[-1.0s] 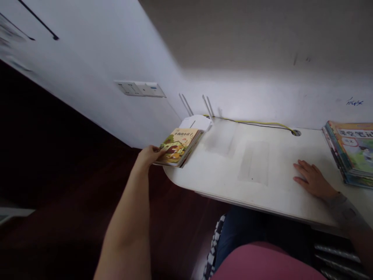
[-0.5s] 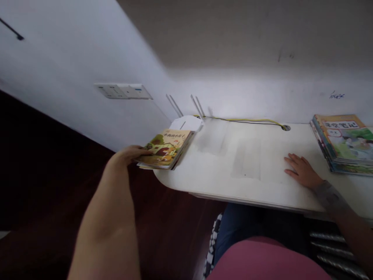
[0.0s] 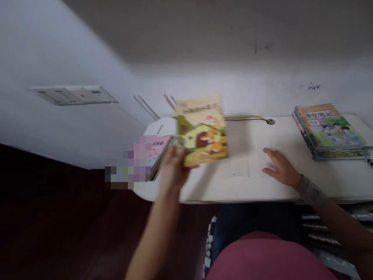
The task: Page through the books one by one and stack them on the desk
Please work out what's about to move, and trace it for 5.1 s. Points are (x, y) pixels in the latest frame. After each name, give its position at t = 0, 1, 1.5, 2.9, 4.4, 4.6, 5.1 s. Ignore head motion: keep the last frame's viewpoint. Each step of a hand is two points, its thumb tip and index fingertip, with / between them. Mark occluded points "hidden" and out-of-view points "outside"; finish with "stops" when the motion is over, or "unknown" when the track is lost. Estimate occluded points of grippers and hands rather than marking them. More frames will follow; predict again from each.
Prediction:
yellow picture book: hidden (261, 146) (232, 154) (229, 154) (236, 151) (239, 151) (237, 155)
right hand: (263, 170)/(262, 151) (266, 163)/(265, 154) (226, 169)/(219, 158) (222, 168)/(221, 169) (269, 156)/(267, 147) (271, 160)/(273, 149) (274, 158)/(272, 149)

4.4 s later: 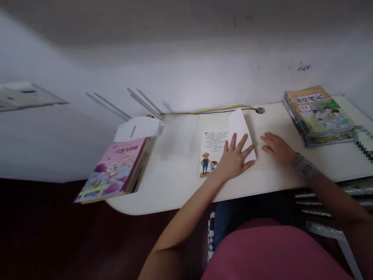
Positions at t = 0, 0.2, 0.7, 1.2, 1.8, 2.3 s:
yellow picture book: (226, 148) (229, 147) (227, 151) (230, 153) (232, 158) (234, 155)
left hand: (254, 162)/(253, 146) (260, 161)/(263, 148) (261, 162)/(262, 150) (264, 164)/(263, 150) (270, 171)/(267, 156) (270, 171)/(267, 156)

